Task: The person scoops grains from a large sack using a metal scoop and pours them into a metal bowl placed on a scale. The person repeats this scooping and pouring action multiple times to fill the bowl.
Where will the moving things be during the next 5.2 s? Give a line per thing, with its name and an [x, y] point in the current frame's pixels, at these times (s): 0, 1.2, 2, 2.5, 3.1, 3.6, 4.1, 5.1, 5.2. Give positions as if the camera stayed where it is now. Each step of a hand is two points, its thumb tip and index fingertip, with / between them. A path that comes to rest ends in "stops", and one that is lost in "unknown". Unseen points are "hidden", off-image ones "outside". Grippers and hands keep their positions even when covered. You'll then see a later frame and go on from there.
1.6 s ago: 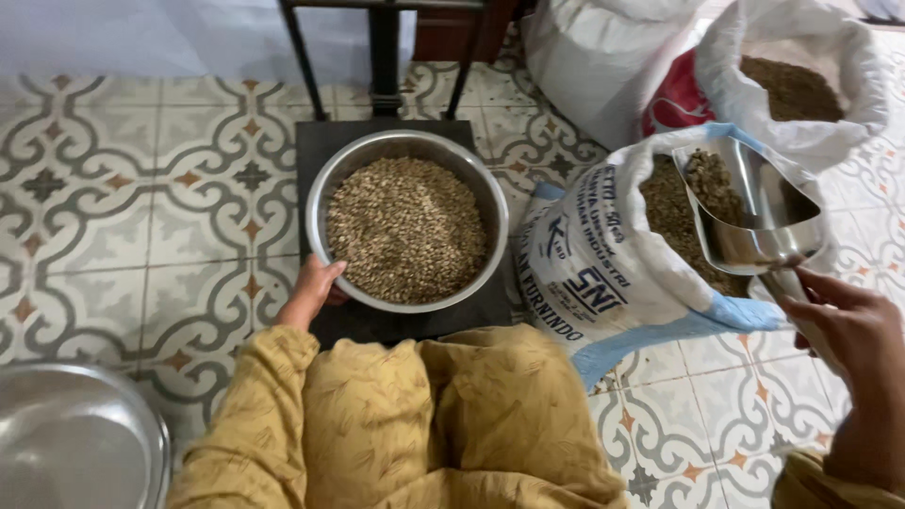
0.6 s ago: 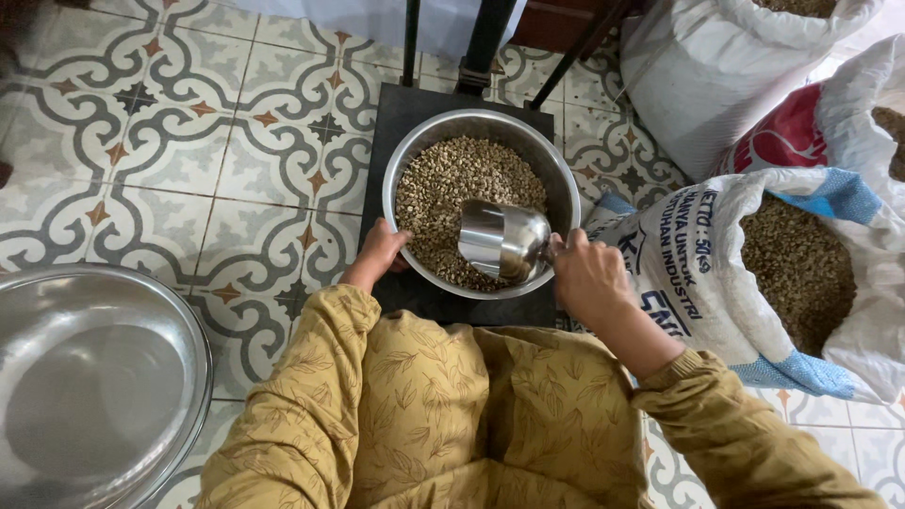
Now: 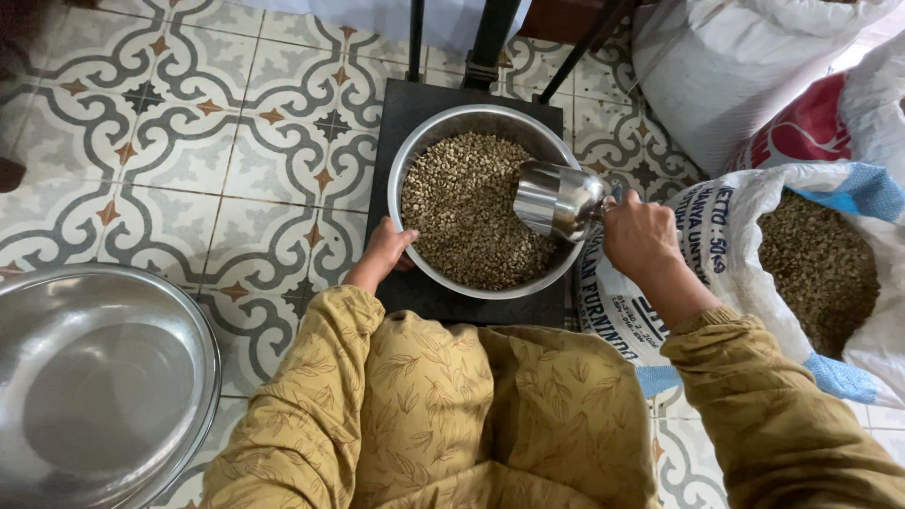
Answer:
metal scoop: [561, 201] [530, 225] [516, 146] [509, 207] [858, 234] [841, 318] [808, 285] [724, 233] [650, 229]
left hand: [421, 231]/[399, 229] [415, 229]/[399, 226] [416, 225]/[386, 216] [413, 228]/[397, 227] [412, 233]/[411, 228] [411, 234]/[408, 230] [411, 235]/[407, 225] [416, 233]/[402, 237] [417, 233]/[403, 236]
right hand: [610, 216]/[617, 216] [582, 242]/[585, 229] [564, 159]/[569, 147] [555, 218]/[552, 196] [888, 355]/outside [899, 371]/[884, 393] [798, 333]/[810, 321] [756, 325]/[776, 284] [693, 300]/[700, 263]

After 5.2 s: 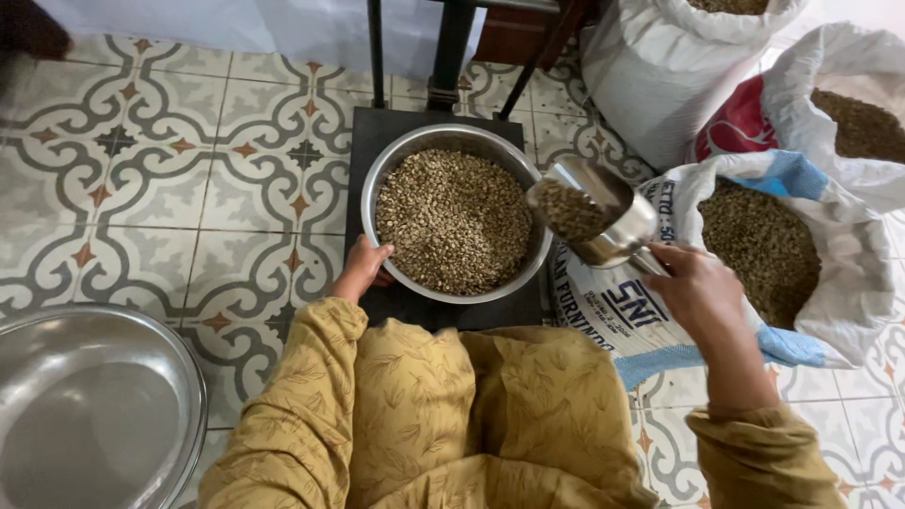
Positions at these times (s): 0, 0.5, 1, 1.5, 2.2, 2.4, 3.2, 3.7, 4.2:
metal scoop: [600, 216] [548, 201] [822, 271] [760, 277] [839, 266] [824, 246] [546, 190] [840, 230] [782, 295]
right hand: [644, 277]/[647, 243] [613, 236]/[605, 213] [862, 343]/[869, 320] [781, 314]/[777, 320] [834, 341]/[852, 318] [839, 341]/[856, 311] [606, 237]/[603, 208] [875, 322]/[895, 271] [822, 340]/[831, 346]

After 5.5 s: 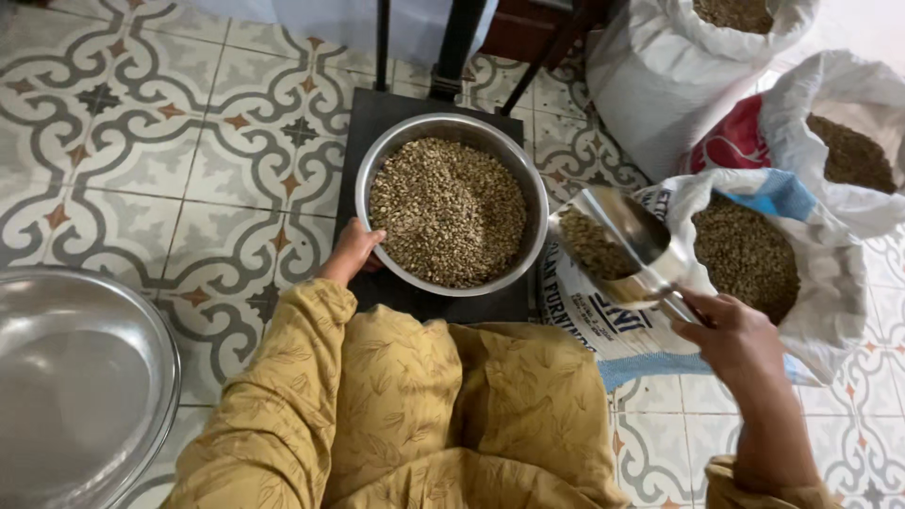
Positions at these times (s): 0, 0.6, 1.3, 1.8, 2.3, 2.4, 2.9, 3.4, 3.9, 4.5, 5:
metal scoop: [625, 252] [684, 211] [757, 300] [771, 289] [785, 262] [733, 241] [576, 196] [815, 276] [744, 298] [755, 282] [790, 271]
right hand: [675, 325]/[678, 289] [733, 291]/[753, 246] [786, 344]/[788, 351] [770, 353]/[776, 332] [809, 354]/[828, 318] [772, 356]/[768, 338] [633, 232]/[627, 210] [858, 357]/[874, 322] [767, 347]/[754, 345] [733, 337]/[751, 327] [768, 349]/[788, 327]

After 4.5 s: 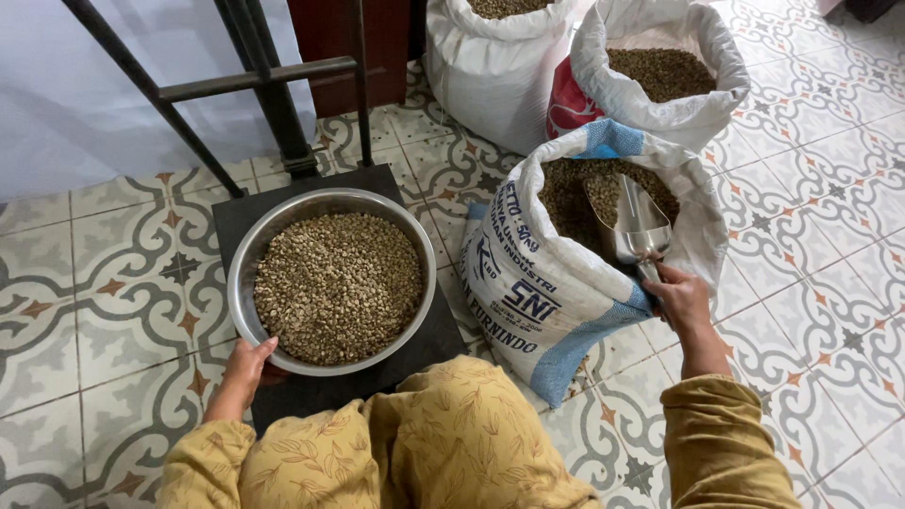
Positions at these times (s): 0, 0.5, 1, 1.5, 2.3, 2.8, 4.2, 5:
metal scoop: [635, 223] [641, 211] [422, 264] [448, 217] [625, 242] [622, 221] [403, 254] [652, 254]
left hand: [284, 334]/[266, 341] [288, 331]/[278, 341] [295, 325]/[280, 331] [286, 329]/[277, 334] [275, 335]/[270, 330] [274, 335]/[267, 333] [285, 330]/[270, 336] [273, 335]/[271, 321]
right hand: [640, 280]/[653, 263] [656, 288]/[665, 259] [473, 273]/[479, 268] [511, 245]/[505, 218] [664, 270]/[662, 274] [645, 273]/[644, 259] [462, 262]/[453, 237] [692, 274]/[701, 286]

